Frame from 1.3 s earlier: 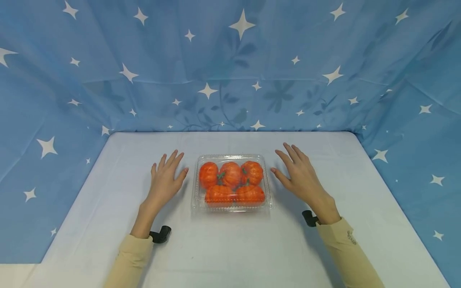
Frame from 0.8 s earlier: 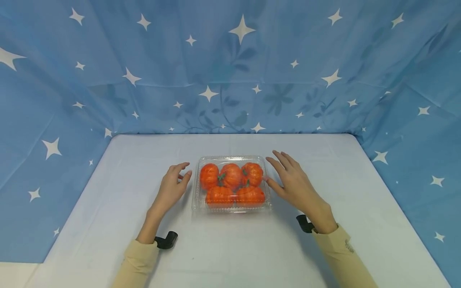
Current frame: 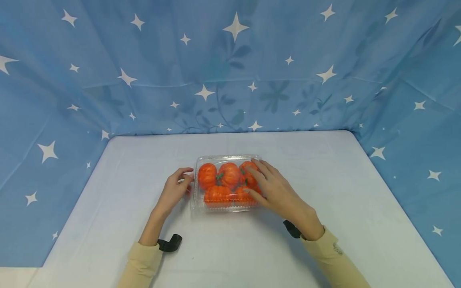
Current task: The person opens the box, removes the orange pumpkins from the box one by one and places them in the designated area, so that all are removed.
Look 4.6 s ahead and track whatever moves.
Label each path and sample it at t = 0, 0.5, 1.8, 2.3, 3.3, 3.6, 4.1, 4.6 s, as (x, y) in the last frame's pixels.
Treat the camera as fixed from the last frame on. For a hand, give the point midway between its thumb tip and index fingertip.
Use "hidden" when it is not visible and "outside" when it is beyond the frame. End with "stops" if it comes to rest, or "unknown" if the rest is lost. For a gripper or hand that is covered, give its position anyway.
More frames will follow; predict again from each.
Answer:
left hand: (195, 174) (195, 177) (196, 182) (196, 187) (197, 190) (197, 186) (197, 180) (198, 180)
right hand: (249, 181) (232, 193) (210, 200) (209, 198) (208, 198) (209, 199) (209, 198) (213, 199)

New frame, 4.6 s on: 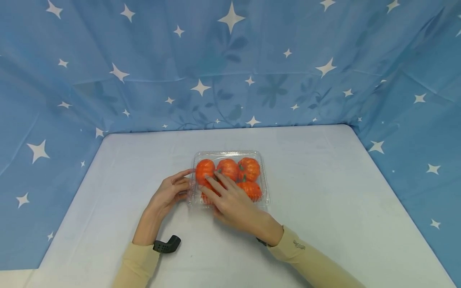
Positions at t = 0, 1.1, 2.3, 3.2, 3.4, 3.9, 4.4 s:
right hand: (211, 197) (236, 197) (259, 189) (261, 185) (262, 181) (264, 161) (262, 144)

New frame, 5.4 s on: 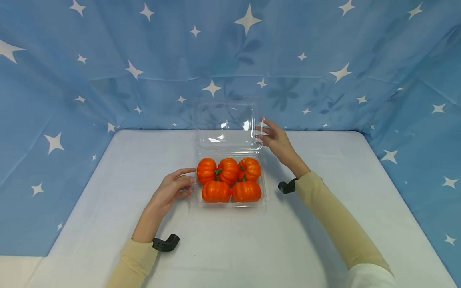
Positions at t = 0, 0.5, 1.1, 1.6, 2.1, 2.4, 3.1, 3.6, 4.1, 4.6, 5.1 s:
small orange pumpkin: (249, 169) (249, 169) (249, 169) (249, 169) (249, 169) (249, 169) (249, 169) (247, 179) (250, 178) (250, 177) (252, 172)
right hand: (264, 127) (263, 133) (261, 142) (261, 147) (265, 146) (265, 152) (253, 176) (251, 178) (251, 180) (252, 179) (255, 174)

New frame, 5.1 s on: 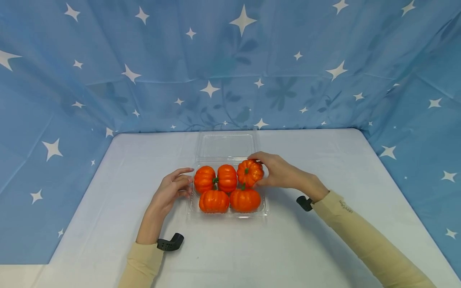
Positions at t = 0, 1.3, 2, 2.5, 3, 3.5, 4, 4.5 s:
small orange pumpkin: (250, 173) (267, 156) (276, 150) (280, 150) stops
right hand: (254, 174) (278, 156) (286, 150) (289, 148) (290, 148) (295, 145) (296, 142) (284, 146)

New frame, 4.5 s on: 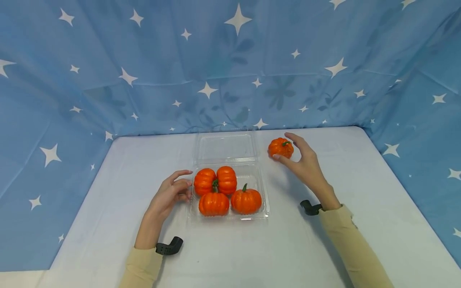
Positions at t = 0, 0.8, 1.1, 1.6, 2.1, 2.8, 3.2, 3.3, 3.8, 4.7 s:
small orange pumpkin: (246, 202) (246, 202) (246, 202) (246, 201) (246, 200) (247, 198) (249, 192) (249, 192) (253, 179) (287, 167)
right hand: (284, 146) (257, 182) (251, 190) (247, 199) (247, 202) (248, 199) (251, 193) (252, 192) (257, 180) (292, 168)

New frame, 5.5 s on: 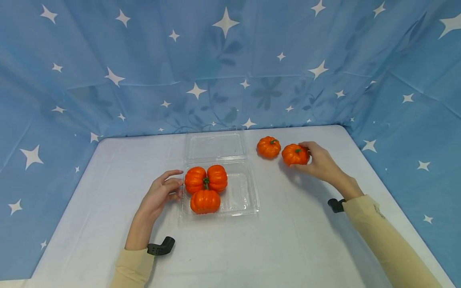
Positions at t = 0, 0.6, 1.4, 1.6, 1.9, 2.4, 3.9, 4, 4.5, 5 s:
right hand: (301, 156) (300, 151) (296, 150) (296, 149) (296, 148) (291, 146) (239, 162) (236, 163) (220, 171) (216, 175)

